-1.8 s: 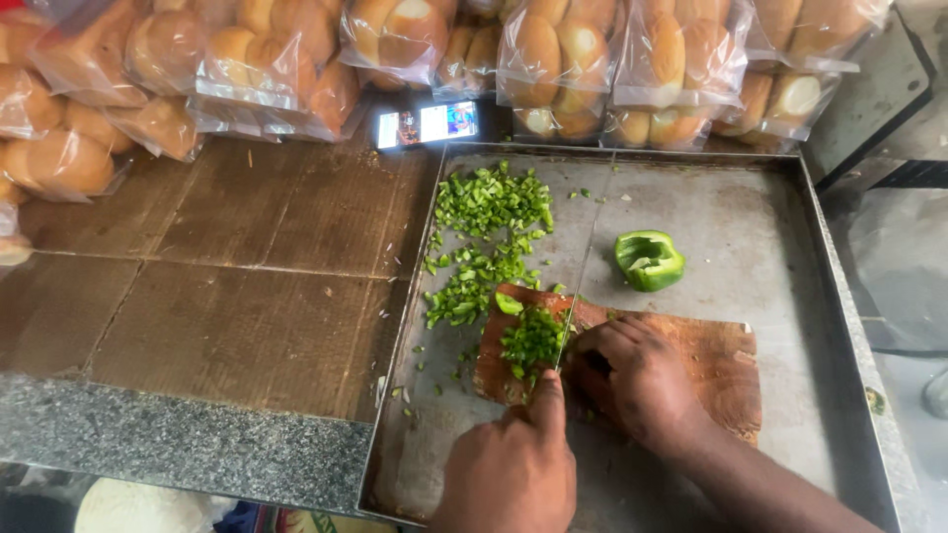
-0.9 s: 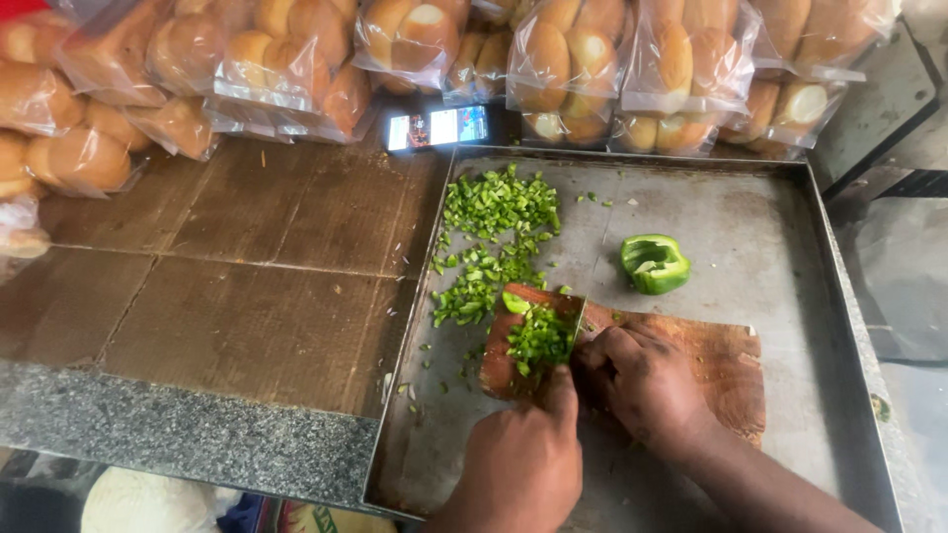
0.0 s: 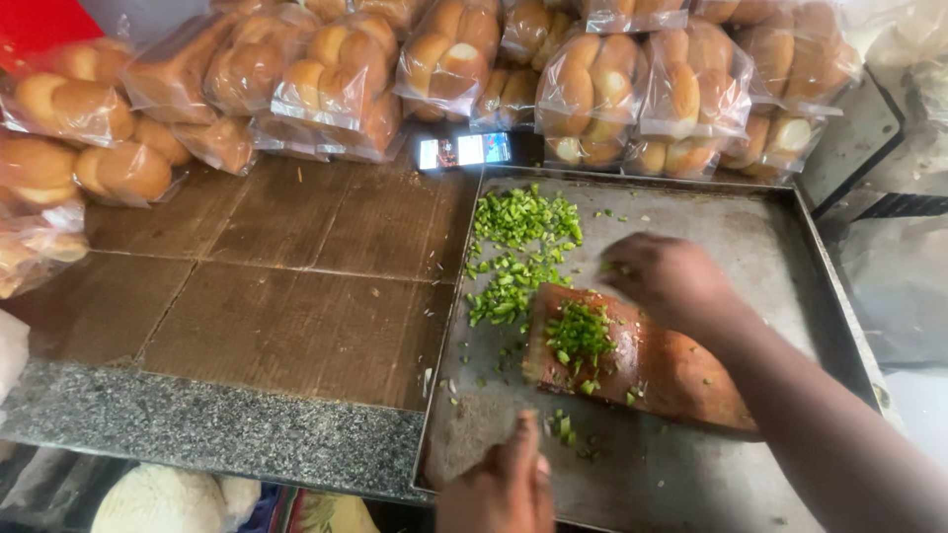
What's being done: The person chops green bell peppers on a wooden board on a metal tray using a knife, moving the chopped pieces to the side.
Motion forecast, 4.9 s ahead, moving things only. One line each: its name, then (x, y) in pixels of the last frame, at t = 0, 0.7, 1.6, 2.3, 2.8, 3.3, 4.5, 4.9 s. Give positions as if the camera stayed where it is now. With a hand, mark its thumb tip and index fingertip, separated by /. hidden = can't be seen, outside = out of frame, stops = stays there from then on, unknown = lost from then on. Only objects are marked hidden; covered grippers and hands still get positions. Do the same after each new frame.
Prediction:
long knife with wooden handle: (535, 348) (554, 343) (578, 326) (583, 326) (598, 311) (596, 304) (593, 358) (498, 325)
green bell pepper half: (668, 271) (668, 271) (668, 271) (668, 271) (668, 271) (668, 271) (710, 319) (663, 321)
small heap of diced green pepper: (579, 333) (532, 330) (537, 322) (537, 322) (537, 322) (537, 322) hidden hidden
left hand: (537, 459)/(521, 406) (542, 438)/(531, 380) (577, 434)/(564, 371) (578, 428)/(566, 374) (592, 424)/(574, 363) (573, 439)/(560, 384) (550, 468)/(546, 409) (497, 412)/(476, 376)
right hand: (602, 279)/(603, 262) (582, 357)/(584, 345) (592, 355)/(596, 350) (598, 356)/(600, 348) (604, 362)/(606, 353) (658, 349)/(652, 314) (750, 329)/(710, 304) (654, 337)/(685, 293)

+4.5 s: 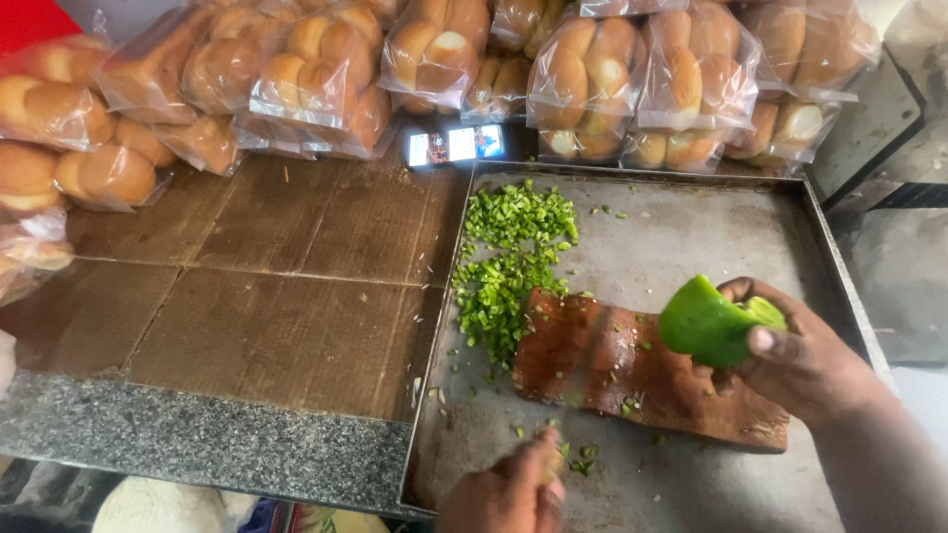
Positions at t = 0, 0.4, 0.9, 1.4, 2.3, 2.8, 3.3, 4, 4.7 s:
long knife with wooden handle: (588, 363) (490, 325) (474, 319) (445, 305) (539, 318) (537, 343) (546, 332) (546, 324) (545, 339)
green bell pepper half: (714, 324) (665, 324) (612, 332) (570, 332) (567, 330) (571, 332) stops
left hand: (540, 476)/(538, 415) (488, 416)/(467, 378) (479, 423)/(461, 387) (474, 432)/(437, 386) (515, 459)/(507, 383) (512, 488)/(501, 411) (520, 481)/(507, 412) (536, 448)/(523, 386) (524, 474)/(516, 404)
right hand: (756, 338)/(716, 308) (655, 341)/(691, 294) (631, 321)/(634, 285) (576, 374)/(575, 301) (583, 367)/(579, 323) (583, 370)/(576, 321) (586, 370)/(576, 321) (583, 368)/(576, 320) (583, 366)/(581, 331)

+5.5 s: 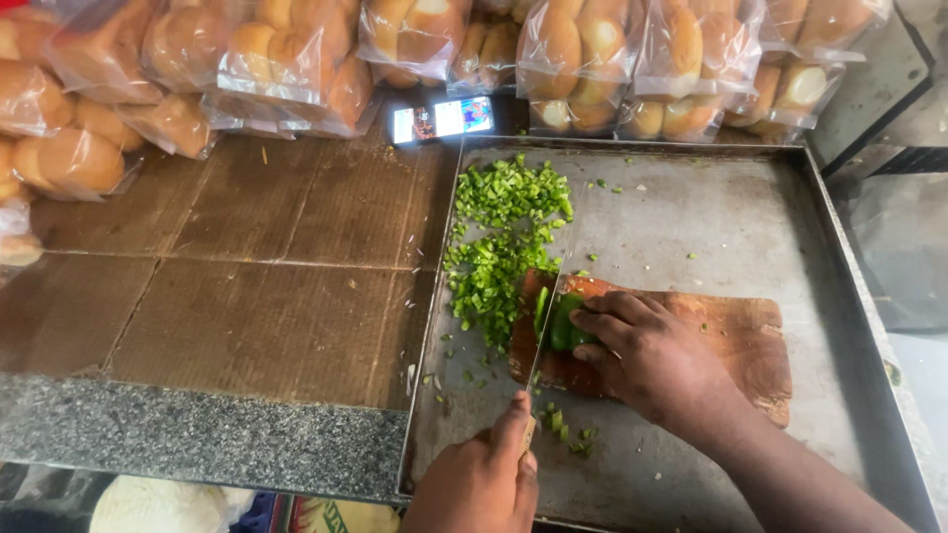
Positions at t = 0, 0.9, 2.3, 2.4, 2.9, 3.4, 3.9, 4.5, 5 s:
long knife with wooden handle: (545, 323) (545, 325) (555, 325) (557, 326) (564, 317) (570, 311) (569, 314) (562, 323) (560, 333)
left hand: (533, 460)/(523, 389) (526, 467)/(517, 400) (532, 470)/(527, 397) (539, 464)/(529, 393) (552, 444)/(537, 375) (548, 447)/(542, 381) (549, 452)/(535, 381) (545, 463)/(544, 387) (538, 469)/(537, 399)
right hand: (587, 357)/(580, 319) (585, 354)/(590, 315) (595, 357)/(591, 320) (592, 357)/(590, 319) (595, 360)/(594, 322) (594, 355)/(596, 319) (595, 353)/(595, 318) (597, 360)/(589, 318) (603, 361)/(599, 326)

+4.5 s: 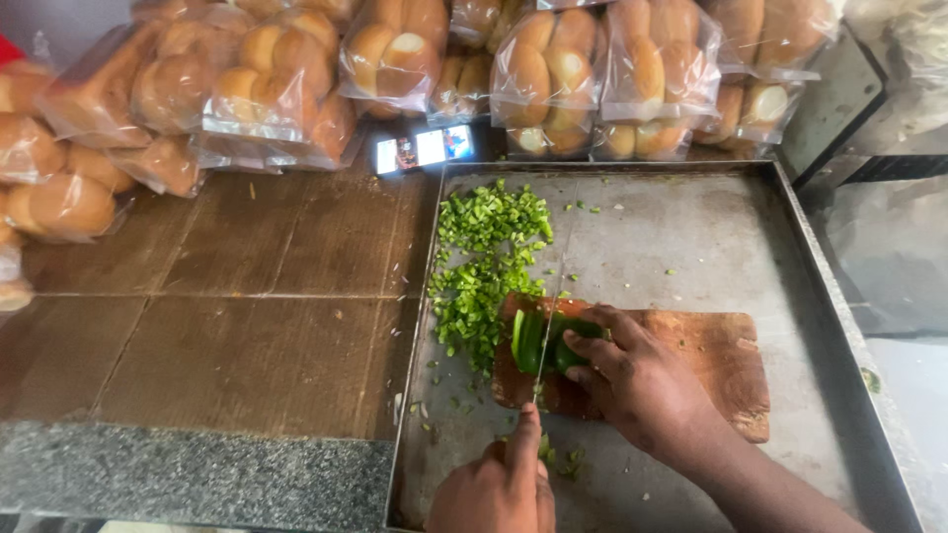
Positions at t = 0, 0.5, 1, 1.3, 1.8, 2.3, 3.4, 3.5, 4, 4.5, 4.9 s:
long knife with wooden handle: (545, 341) (542, 350) (554, 327) (551, 320) (555, 339) (558, 333) (563, 340) (554, 335) (555, 348) (562, 340) (561, 338)
left hand: (532, 481)/(529, 405) (525, 487)/(522, 417) (545, 445)/(533, 384) (529, 448)/(520, 379) (530, 476)/(526, 405) (545, 458)/(534, 390) (537, 482)/(531, 412) (531, 479)/(524, 407) (519, 488)/(518, 422) (545, 469)/(537, 404) (533, 477)/(526, 412)
right hand: (578, 376)/(570, 335) (584, 376)/(579, 342) (589, 374)/(580, 340) (587, 372)/(581, 343) (589, 372)/(583, 343) (590, 373)/(582, 343) (591, 374)/(585, 346) stops

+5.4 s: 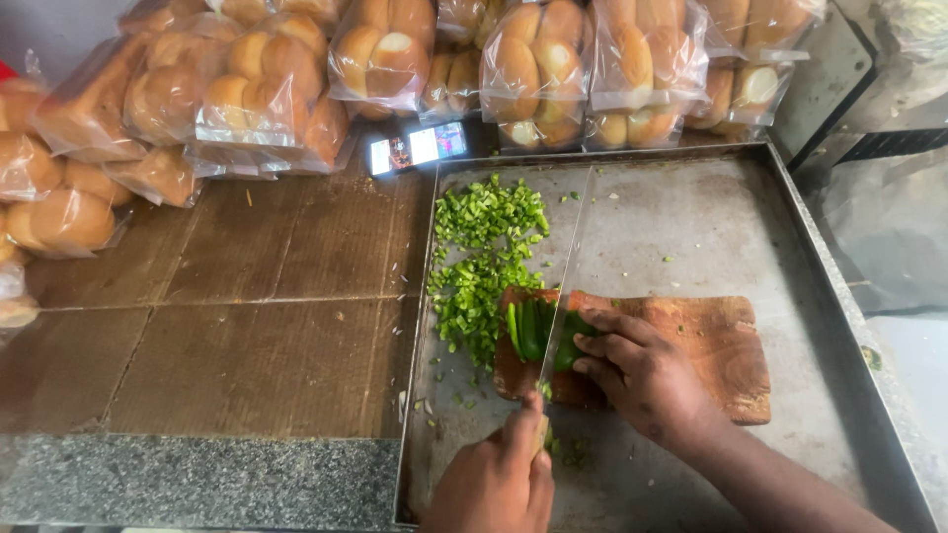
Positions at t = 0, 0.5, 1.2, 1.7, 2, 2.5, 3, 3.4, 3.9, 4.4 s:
long knife with wooden handle: (555, 329) (551, 328) (553, 340) (560, 331) (555, 335) (556, 355) (566, 330) (567, 335) (563, 349) (569, 330)
left hand: (528, 472)/(517, 410) (529, 475)/(523, 407) (538, 481)/(531, 415) (547, 451)/(538, 390) (532, 477)/(525, 409) (544, 479)/(532, 417) (556, 446)/(544, 383) (544, 475)/(536, 408) (543, 477)/(546, 412) (551, 467)/(541, 402)

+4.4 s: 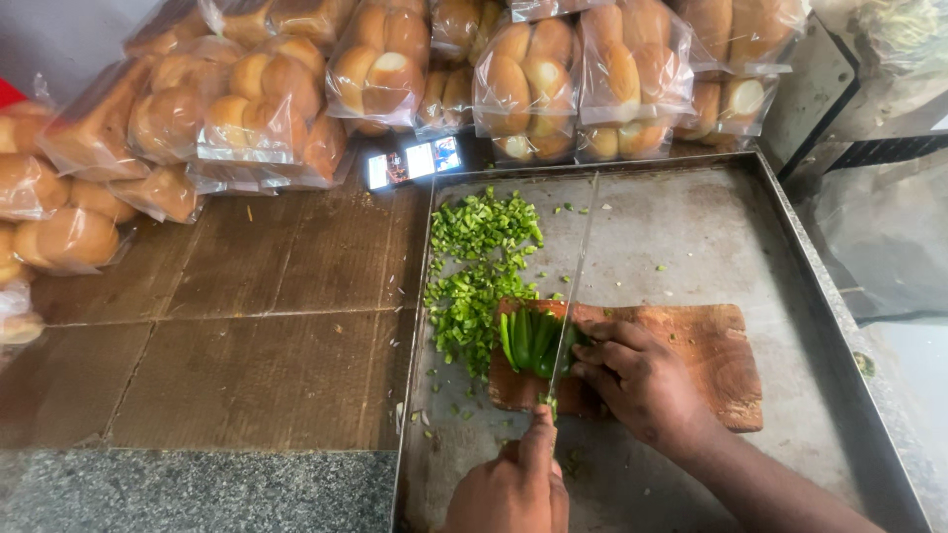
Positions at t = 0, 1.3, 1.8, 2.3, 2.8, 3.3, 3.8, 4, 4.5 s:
long knife with wooden handle: (563, 338) (559, 343) (556, 332) (549, 343) (564, 329) (554, 331) (556, 357) (559, 343) (559, 343)
left hand: (546, 474)/(536, 410) (542, 485)/(532, 421) (550, 463)/(537, 389) (547, 484)/(532, 414) (560, 450)/(542, 380) (556, 460)/(536, 390) (547, 493)/(534, 423) (560, 476)/(544, 405) (546, 484)/(533, 415)

